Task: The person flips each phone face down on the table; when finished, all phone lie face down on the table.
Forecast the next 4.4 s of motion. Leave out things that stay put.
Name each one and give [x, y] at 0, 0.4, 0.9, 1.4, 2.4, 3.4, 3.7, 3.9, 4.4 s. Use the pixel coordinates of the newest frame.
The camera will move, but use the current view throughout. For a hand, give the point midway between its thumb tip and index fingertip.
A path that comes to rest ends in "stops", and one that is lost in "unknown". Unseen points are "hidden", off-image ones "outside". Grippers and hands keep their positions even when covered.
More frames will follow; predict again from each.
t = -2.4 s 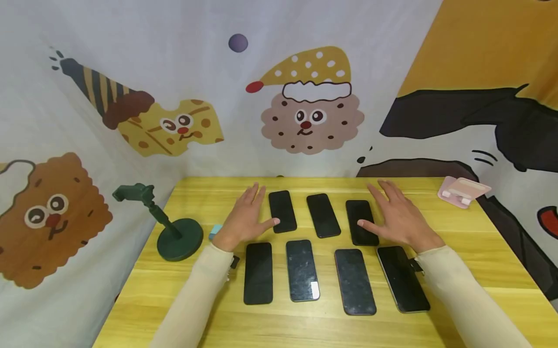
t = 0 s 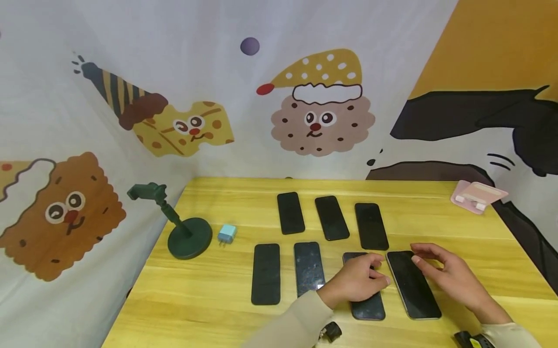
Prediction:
left hand: [391, 269] [401, 274] [403, 271] [398, 268] [414, 273] [406, 267] [407, 269] stops
right hand: [414, 252] [419, 261] [420, 264] [413, 266] [416, 265] [431, 264] [428, 271] stops

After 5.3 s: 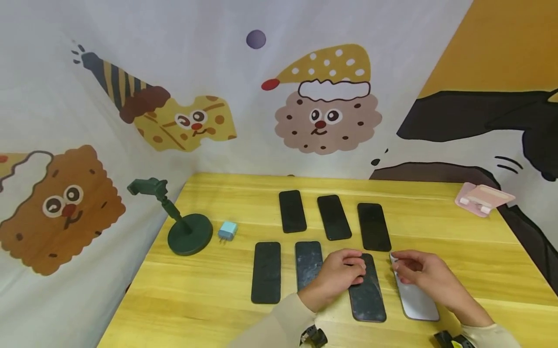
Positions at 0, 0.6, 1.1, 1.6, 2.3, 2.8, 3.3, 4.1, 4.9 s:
pink phone: [366, 289] [366, 287] [364, 285] [363, 284] [371, 282] [377, 285] [377, 281] [370, 280] [366, 283]
left hand: [367, 262] [355, 271] [355, 264] [357, 266] [369, 265] [371, 268] [365, 271] stops
right hand: [394, 262] [377, 270] [378, 271] [371, 274] [371, 266] [379, 268] [384, 266] [380, 270] [377, 273]

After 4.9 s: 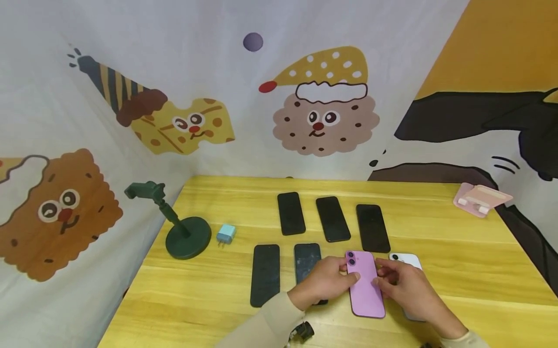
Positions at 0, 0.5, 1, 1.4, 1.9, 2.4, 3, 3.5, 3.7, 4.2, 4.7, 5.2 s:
teal phone: [309, 266] [309, 266] [309, 266] [309, 266] [307, 275] [307, 274] [312, 272] [321, 275] [323, 275] [324, 273] [323, 273] [319, 276]
left hand: [362, 275] [352, 265] [326, 258] [309, 258] [302, 259] [299, 256] [315, 258] [322, 264] [324, 266] [315, 259] [317, 262] [313, 264]
right hand: [376, 275] [375, 272] [352, 260] [333, 259] [323, 267] [322, 264] [319, 260] [320, 259] [323, 260] [329, 259] [328, 259] [330, 264]

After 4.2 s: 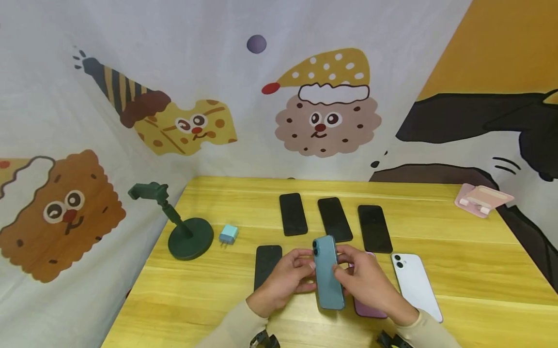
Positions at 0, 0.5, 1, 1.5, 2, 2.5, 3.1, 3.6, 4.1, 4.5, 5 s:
teal phone: [328, 273] [326, 273] [322, 276] [324, 278] [324, 280] stops
left hand: [318, 260] [319, 262] [315, 264] [319, 268] [318, 265] [314, 260] [280, 252] [259, 255] [258, 256] [256, 257] [267, 253]
right hand: [332, 259] [330, 259] [332, 264] [335, 264] [336, 264] [327, 259] [298, 254] [283, 254] [277, 262] [276, 262] [277, 258]

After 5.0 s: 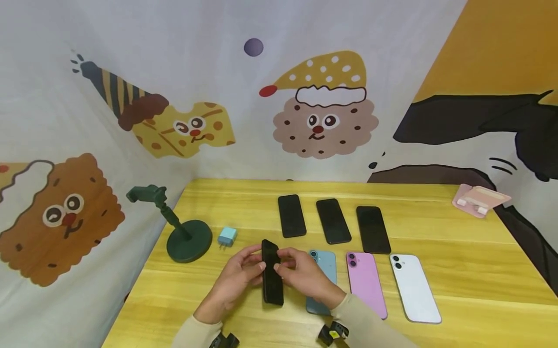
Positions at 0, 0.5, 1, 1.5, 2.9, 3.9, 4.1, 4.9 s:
black phone: [272, 273] [278, 272] [286, 272] [284, 265] [281, 277] stops
left hand: [266, 255] [277, 254] [282, 262] [276, 254] [274, 261] [279, 235] [281, 225] [285, 209]
right hand: [276, 260] [278, 256] [285, 255] [285, 249] [293, 261] [296, 243] [298, 232] [302, 213]

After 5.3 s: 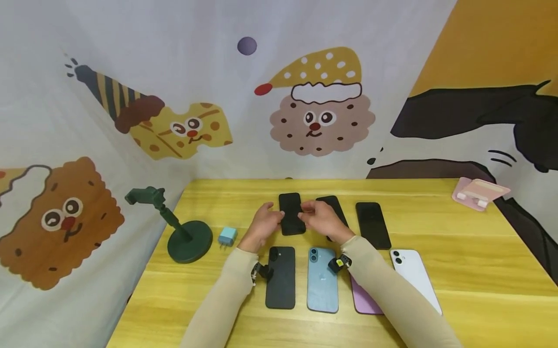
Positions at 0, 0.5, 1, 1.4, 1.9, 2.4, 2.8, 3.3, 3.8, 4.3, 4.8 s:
left hand: [279, 207] [282, 206] [292, 205] [300, 209] [291, 207] [290, 208] [285, 210] [288, 213] [289, 213] [304, 212] [317, 217]
right hand: [300, 211] [296, 211] [296, 204] [298, 205] [304, 200] [304, 199] [305, 205] [307, 214] [310, 215] [320, 211] [336, 208]

